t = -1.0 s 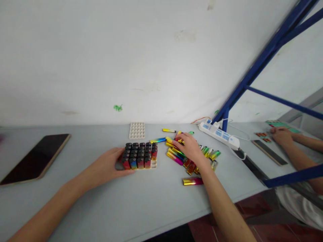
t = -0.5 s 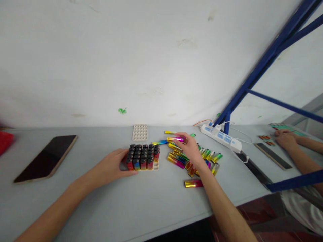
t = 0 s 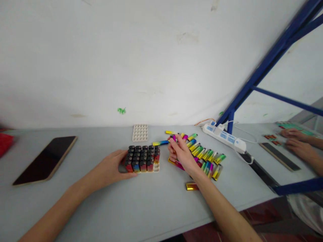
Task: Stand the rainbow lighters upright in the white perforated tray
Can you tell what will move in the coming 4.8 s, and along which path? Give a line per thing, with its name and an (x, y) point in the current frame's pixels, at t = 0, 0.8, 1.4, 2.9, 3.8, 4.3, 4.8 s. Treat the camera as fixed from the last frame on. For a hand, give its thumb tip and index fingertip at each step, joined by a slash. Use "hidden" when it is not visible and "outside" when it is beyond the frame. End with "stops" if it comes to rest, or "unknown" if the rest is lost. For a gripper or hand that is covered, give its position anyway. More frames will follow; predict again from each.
pink and gold lighter: (173, 138) (168, 147) (159, 163) stops
silver and gold lighter: hidden hidden (176, 149) (175, 146) (175, 142) (177, 144) (175, 145)
right hand: (169, 138)/(168, 142) (165, 148)/(168, 156) (155, 167)/(155, 165) (175, 147)/(175, 144) (173, 140)/(174, 141) (169, 141)/(177, 152) (168, 143)/(176, 153)

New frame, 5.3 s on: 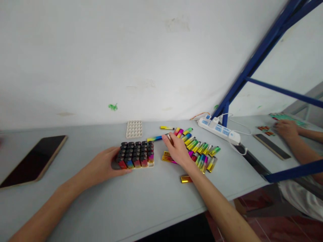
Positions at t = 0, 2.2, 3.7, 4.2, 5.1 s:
white perforated tray: (137, 161) hidden (150, 130) (151, 133) (151, 133)
white perforated tray: (134, 129) (134, 129) (167, 124) (149, 159) (143, 163)
silver and gold lighter: (170, 138) (160, 130) stops
right hand: (163, 137)/(170, 145) (144, 136)/(144, 134) (171, 130)/(170, 128) (156, 174)/(149, 167) (171, 124)/(170, 123)

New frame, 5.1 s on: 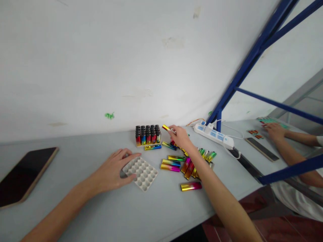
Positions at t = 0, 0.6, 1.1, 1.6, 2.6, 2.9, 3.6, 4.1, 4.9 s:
white perforated tray: (141, 173) (146, 163) (145, 164) (152, 165) (149, 166) (149, 165) (153, 163) stops
gold lighter: (168, 130) (166, 139) (166, 141) (167, 142) (141, 156) (138, 155) stops
green and gold lighter: hidden (210, 156) (210, 156) (210, 156) (210, 156) (210, 156) (212, 153) (199, 151) (158, 140)
left hand: (134, 174)/(141, 156) (143, 165)/(135, 162) (133, 174)/(134, 160) (141, 177)/(138, 165) (142, 181)/(139, 165) (142, 179)/(136, 168) (141, 174)/(136, 165) (141, 175)/(136, 164) (142, 177)/(136, 166)
right hand: (168, 131)/(167, 130) (166, 131)/(163, 137) (165, 130)/(166, 147) (167, 131)/(165, 147) (142, 157)/(143, 156) (136, 157)/(138, 156) (204, 152)/(204, 147) (193, 153)/(194, 142) (152, 137)/(153, 146)

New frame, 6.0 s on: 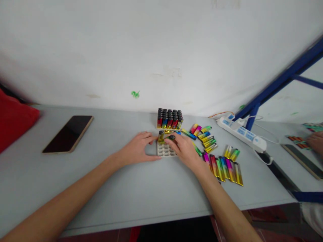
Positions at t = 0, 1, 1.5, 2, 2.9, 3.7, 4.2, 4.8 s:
green and gold lighter: (169, 138) (160, 139) (160, 139) (160, 139) (160, 139) (160, 139) (160, 139) hidden
blue and gold lighter: (189, 134) (188, 134) (194, 126) (187, 132) (180, 137) (170, 141) (164, 143) (160, 141)
left hand: (161, 158)/(158, 144) (159, 156)/(152, 147) stops
right hand: (165, 139)/(166, 143) (187, 136)/(188, 132) (194, 127)/(191, 126) (184, 125)/(181, 132) (173, 132)/(176, 143) (167, 138)/(170, 146) (160, 145)/(162, 144) (176, 133)/(175, 131)

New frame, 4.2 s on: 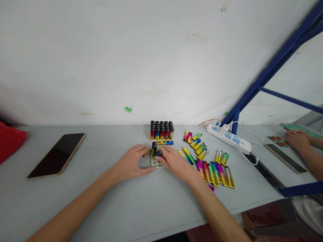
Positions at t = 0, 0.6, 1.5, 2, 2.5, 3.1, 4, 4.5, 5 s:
blue and gold lighter: (166, 143) (166, 143) (167, 141) (171, 147) (172, 146) (173, 146) (164, 156) (159, 157) (156, 155)
right hand: (155, 157)/(156, 156) (170, 144)/(168, 141) (170, 138)/(169, 138) (171, 137)/(168, 139) (170, 137)/(166, 146) (167, 142)/(170, 153) (159, 151)/(164, 159) (154, 160)/(156, 156) (153, 159)/(159, 155)

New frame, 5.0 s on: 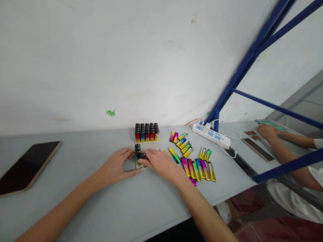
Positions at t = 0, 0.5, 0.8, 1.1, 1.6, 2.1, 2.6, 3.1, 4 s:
magenta and gold lighter: (193, 182) (193, 182) (193, 182) (193, 182) (184, 167) (151, 134) (150, 150) (146, 149) (141, 162)
right hand: (138, 162)/(145, 158) (172, 136)/(172, 137) (187, 135)/(186, 133) (188, 175)/(186, 167) (187, 171)/(187, 166) (151, 130)/(150, 133) (151, 141)/(154, 156) (143, 149)/(145, 149) (138, 167)/(140, 166)

